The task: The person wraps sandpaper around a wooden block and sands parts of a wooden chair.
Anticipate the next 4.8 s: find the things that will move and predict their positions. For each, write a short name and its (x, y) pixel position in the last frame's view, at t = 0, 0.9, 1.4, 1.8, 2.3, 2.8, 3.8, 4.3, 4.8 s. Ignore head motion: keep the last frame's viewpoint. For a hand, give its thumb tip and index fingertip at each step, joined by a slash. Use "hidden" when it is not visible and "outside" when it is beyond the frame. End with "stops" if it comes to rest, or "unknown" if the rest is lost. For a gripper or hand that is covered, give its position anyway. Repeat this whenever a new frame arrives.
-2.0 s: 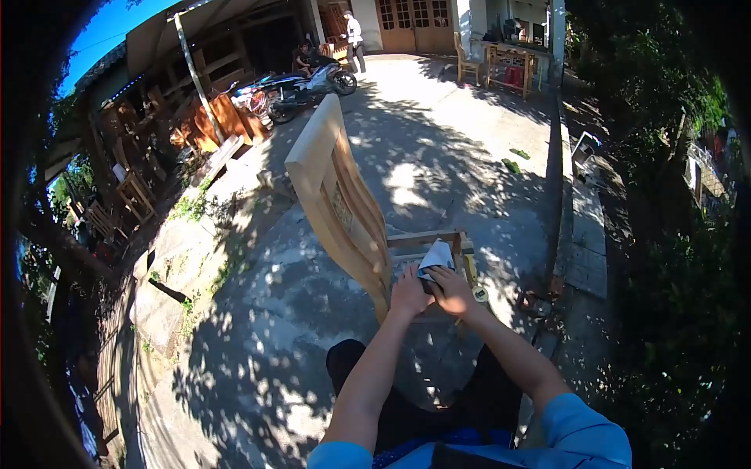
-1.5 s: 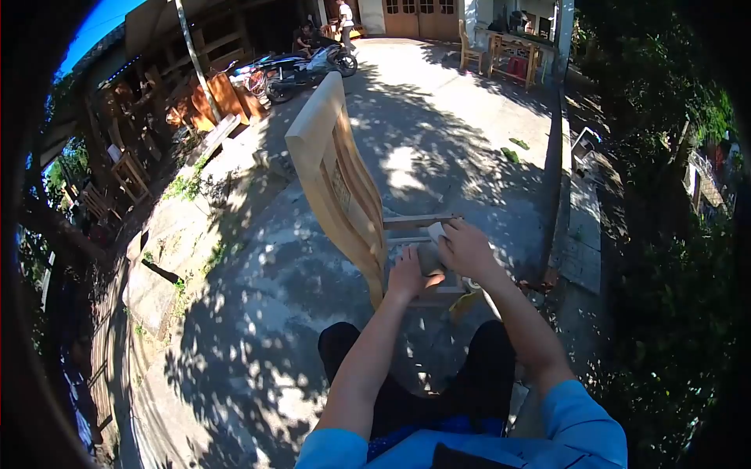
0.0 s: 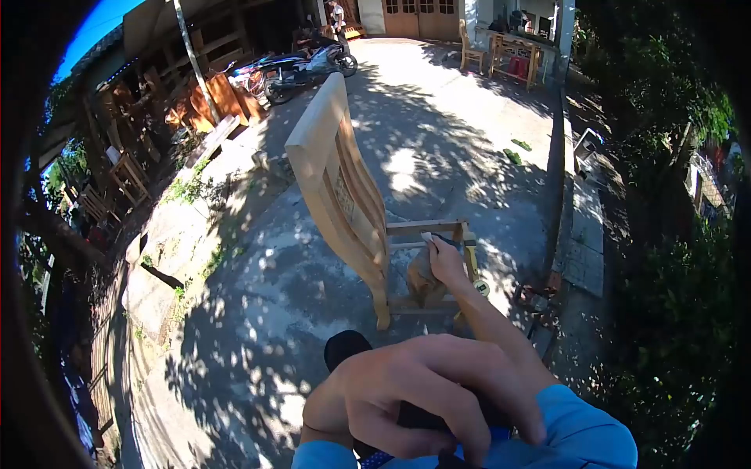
blue-backed sandpaper sheet: (429, 239) (437, 244) (441, 246) (440, 242) (449, 249) (444, 250) (438, 242) (422, 257) (428, 264)
left hand: (442, 449)/(470, 446) (501, 468)/(554, 385) (440, 290)/(410, 249) (438, 288)/(423, 256) (440, 287)/(418, 253) (439, 289)/(418, 256) (439, 289)/(424, 261) (436, 292)/(423, 265) (436, 287)/(415, 258)
right hand: (431, 241)/(431, 236) (431, 247)/(430, 242) (435, 248)/(433, 243) (434, 253)/(430, 242) (448, 283)/(437, 267) (436, 274)/(430, 259) (439, 273)/(430, 258) (435, 293)/(424, 277) (443, 294)/(436, 280)

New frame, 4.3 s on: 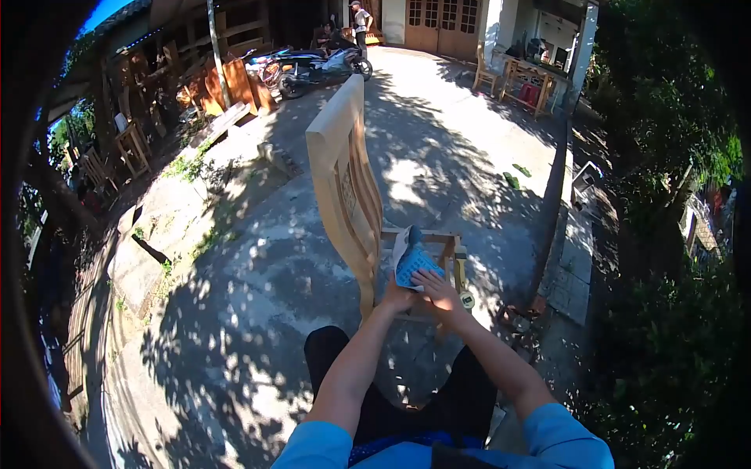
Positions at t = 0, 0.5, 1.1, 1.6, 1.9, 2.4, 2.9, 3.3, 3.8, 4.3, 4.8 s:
blue-backed sandpaper sheet: (414, 260) (419, 268) (414, 262) (459, 283) (440, 255) (436, 262) (431, 264) (429, 264) (430, 261) (443, 267) (444, 265)
right hand: (423, 296)/(414, 279) (430, 298)/(425, 284) (444, 292)/(444, 280) (461, 289)/(457, 291) (447, 278)/(443, 282) (446, 287)/(447, 278) (443, 295)/(441, 284) (446, 290)/(445, 282) (451, 287)/(453, 271) (446, 293)/(448, 291) (448, 276)/(447, 275)

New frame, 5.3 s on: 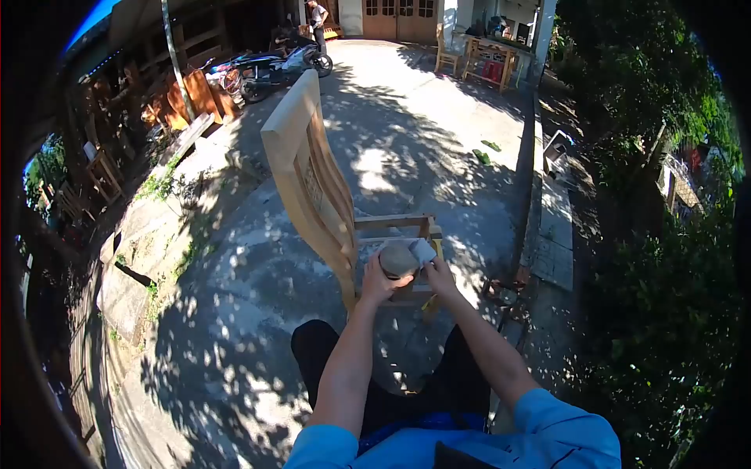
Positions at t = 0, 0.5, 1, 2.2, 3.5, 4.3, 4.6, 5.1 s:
blue-backed sandpaper sheet: (422, 251) (413, 250) (440, 248) (427, 254) (394, 241) (411, 261) (404, 228) (395, 236)
rounded wooden block: (398, 260) (398, 266) (390, 272) (407, 261) (384, 256) (390, 263) (390, 254) (379, 258)
left hand: (412, 279)/(380, 249) (404, 272)/(394, 235) (388, 261)/(367, 247) (407, 270)/(405, 240) (392, 269)/(374, 238) (399, 270)/(382, 239) (401, 269)/(383, 237) (388, 275)/(370, 238)
right hand: (423, 260)/(421, 263) (417, 256)/(415, 258) (441, 250)/(437, 248) (430, 254)/(422, 262) (398, 251)/(392, 265) (408, 272)/(405, 282) (407, 249)/(403, 256) (398, 265)/(398, 274)

